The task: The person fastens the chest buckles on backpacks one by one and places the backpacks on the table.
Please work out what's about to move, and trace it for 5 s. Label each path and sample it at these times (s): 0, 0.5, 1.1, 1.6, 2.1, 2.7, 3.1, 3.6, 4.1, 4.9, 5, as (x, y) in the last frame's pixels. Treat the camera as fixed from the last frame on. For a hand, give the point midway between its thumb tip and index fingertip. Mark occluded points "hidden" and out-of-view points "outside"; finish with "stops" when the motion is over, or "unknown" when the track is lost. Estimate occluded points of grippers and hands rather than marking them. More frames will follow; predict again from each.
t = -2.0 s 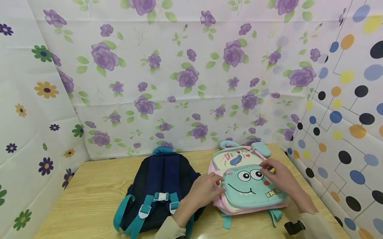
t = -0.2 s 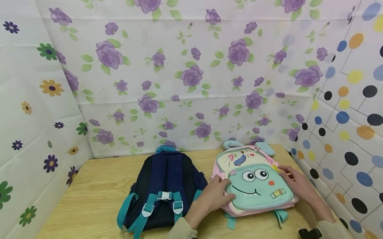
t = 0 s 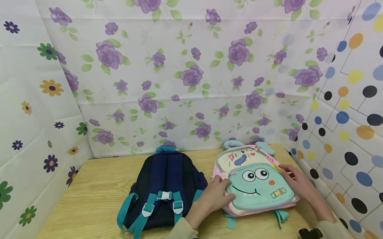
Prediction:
pink and mint cartoon backpack: (254, 180) (259, 178) (265, 174) (269, 170) (273, 167) (275, 165) (274, 164) (269, 164) (263, 165) (251, 168) (250, 168)
left hand: (230, 187) (233, 187) (238, 186) (244, 186) (251, 186) (258, 185) (259, 185) (249, 181) (239, 167) (222, 161) (220, 161)
right hand: (275, 166) (280, 163) (285, 157) (288, 150) (284, 143) (278, 141) (270, 142) (258, 142) (250, 144) (239, 150) (237, 151)

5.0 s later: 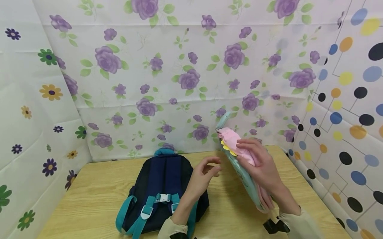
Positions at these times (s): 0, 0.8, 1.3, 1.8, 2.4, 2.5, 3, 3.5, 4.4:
pink and mint cartoon backpack: (246, 169) (237, 175) (237, 176) (241, 178) (243, 179) stops
left hand: (218, 162) (202, 159) (199, 167) (205, 176) (208, 178) (208, 177) (225, 175) (239, 173) (246, 176)
right hand: (234, 152) (211, 171) (206, 186) (215, 191) (243, 182) (246, 181) (254, 177) (258, 174) (255, 177)

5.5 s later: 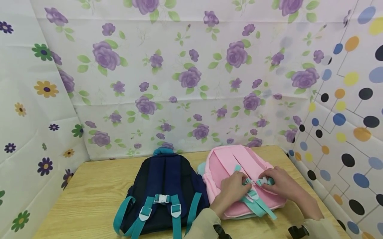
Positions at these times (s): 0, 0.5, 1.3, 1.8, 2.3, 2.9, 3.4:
left hand: (245, 180) (244, 181) (242, 178) (239, 176) (235, 173) stops
right hand: (256, 181) (253, 182) (252, 179) (251, 176) (248, 173) (243, 173) (241, 174)

